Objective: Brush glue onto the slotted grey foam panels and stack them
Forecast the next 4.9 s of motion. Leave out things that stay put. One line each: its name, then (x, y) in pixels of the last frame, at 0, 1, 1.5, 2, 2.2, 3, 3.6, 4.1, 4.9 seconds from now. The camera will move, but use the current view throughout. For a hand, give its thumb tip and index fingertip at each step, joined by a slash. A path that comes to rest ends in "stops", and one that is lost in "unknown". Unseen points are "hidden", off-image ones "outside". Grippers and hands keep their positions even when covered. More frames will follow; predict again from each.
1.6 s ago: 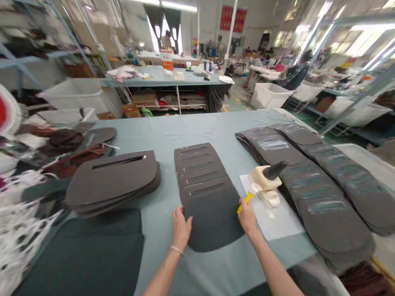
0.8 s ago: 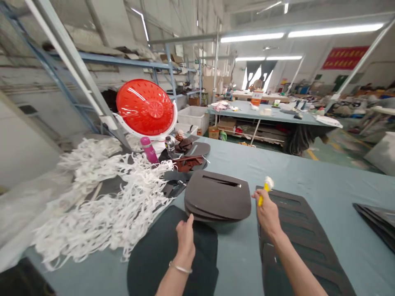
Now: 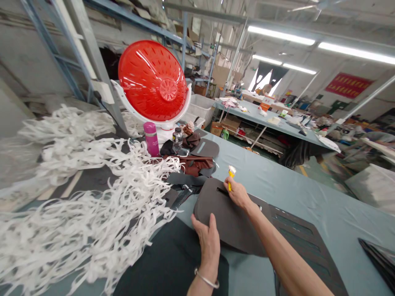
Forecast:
yellow-handled glue brush: (230, 178) (223, 180) (296, 225) (233, 256) (285, 283) (236, 194) (293, 238) (313, 252) outside
slotted grey foam panel: (228, 215) (238, 216) (238, 216) (238, 216) (238, 216) (238, 216) (238, 216) (241, 216) outside
left hand: (211, 214)/(194, 213) (234, 250)/(240, 234) (246, 254)/(245, 238) (217, 215)/(218, 207) (214, 215)/(216, 208) (228, 229)/(227, 216) (242, 231)/(244, 222) (280, 227)/(273, 228) outside
right hand: (226, 183)/(225, 183) (225, 177)/(225, 179) (302, 226)/(300, 231) (236, 255)/(232, 252) (282, 281)/(278, 279) (244, 197)/(240, 196) (293, 236)/(288, 230) (308, 248)/(296, 241) outside

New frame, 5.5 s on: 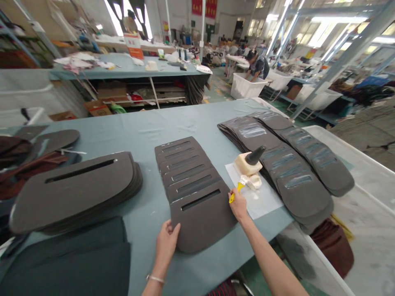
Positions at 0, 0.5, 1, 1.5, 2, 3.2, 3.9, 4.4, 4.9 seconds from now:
yellow-handled glue brush: (237, 189) (234, 186) (234, 187) (234, 188) (234, 188) (227, 183) (187, 216) (181, 225) (239, 196)
slotted grey foam panel: (204, 215) (203, 208) (202, 210) (204, 209) (205, 210) (204, 213) (193, 216) stops
dark green fabric piece: (65, 275) (65, 275) (65, 275) (65, 275) (65, 275) (65, 275) outside (141, 277) (211, 229)
left hand: (180, 223)/(175, 220) (180, 221)/(174, 211) (177, 221)/(175, 211) (179, 220)/(175, 211) (179, 220)/(176, 211) (180, 219)/(180, 210) (127, 277)/(130, 278) (110, 283)/(94, 288) (186, 237)/(176, 222)
right hand: (231, 194)/(230, 195) (228, 191)/(228, 191) (228, 191)/(229, 190) (229, 191)/(229, 191) (229, 191)/(229, 191) (228, 193)/(222, 191) (177, 234)/(182, 231) (181, 245)/(176, 244) (238, 208)/(231, 201)

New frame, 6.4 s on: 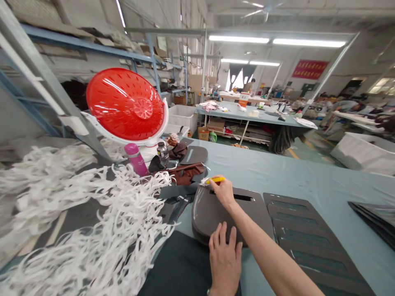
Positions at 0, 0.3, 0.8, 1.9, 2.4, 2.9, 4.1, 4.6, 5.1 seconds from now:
yellow-handled glue brush: (213, 181) (266, 191) (307, 254) (252, 207) (251, 198) (258, 192) outside outside outside
slotted grey foam panel: (233, 214) (233, 214) (233, 214) (233, 214) (233, 214) (233, 214) outside outside outside
left hand: (238, 242)/(235, 228) (238, 242)/(237, 229) (242, 244)/(238, 230) (219, 222)/(217, 211) stops
right hand: (213, 179)/(213, 180) (262, 188)/(262, 191) (304, 247)/(304, 256) (249, 205)/(247, 206) (248, 197)/(247, 198) (257, 191)/(254, 191) outside/(368, 295) outside outside

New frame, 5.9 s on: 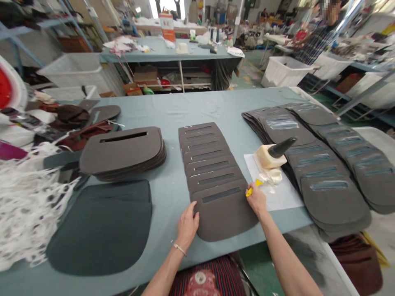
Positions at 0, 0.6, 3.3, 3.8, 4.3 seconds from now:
yellow-handled glue brush: (254, 187) (253, 188) hidden hidden (249, 208)
slotted grey foam panel: (225, 210) (222, 209) hidden hidden (220, 190)
dark green fabric piece: (100, 231) (100, 231) hidden hidden (213, 227)

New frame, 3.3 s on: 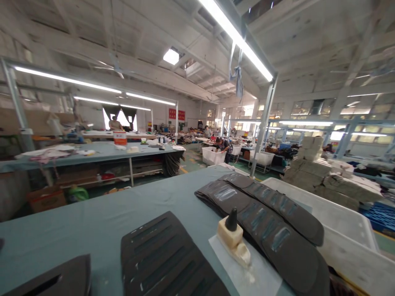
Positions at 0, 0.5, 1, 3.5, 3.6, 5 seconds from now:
yellow-handled glue brush: hidden hidden outside (186, 266) (146, 266) (73, 283)

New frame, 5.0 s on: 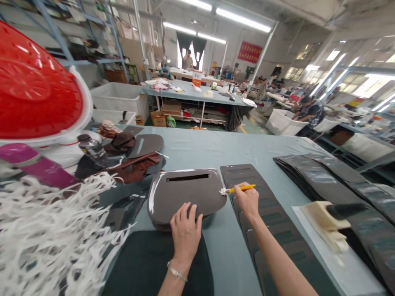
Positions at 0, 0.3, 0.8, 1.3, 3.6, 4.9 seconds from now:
yellow-handled glue brush: (238, 189) (194, 222) (222, 198) (218, 176) (356, 276) (348, 281)
slotted grey foam panel: (188, 195) (188, 195) (188, 195) (188, 195) hidden outside
left hand: (199, 215)/(197, 206) (169, 199)/(175, 193) (176, 205)/(177, 196) (177, 206)/(178, 196) unknown
right hand: (238, 185)/(237, 189) (195, 219)/(193, 220) (218, 197)/(218, 196) (213, 176)/(212, 176) (352, 276)/(338, 268) (344, 293)/(339, 284)

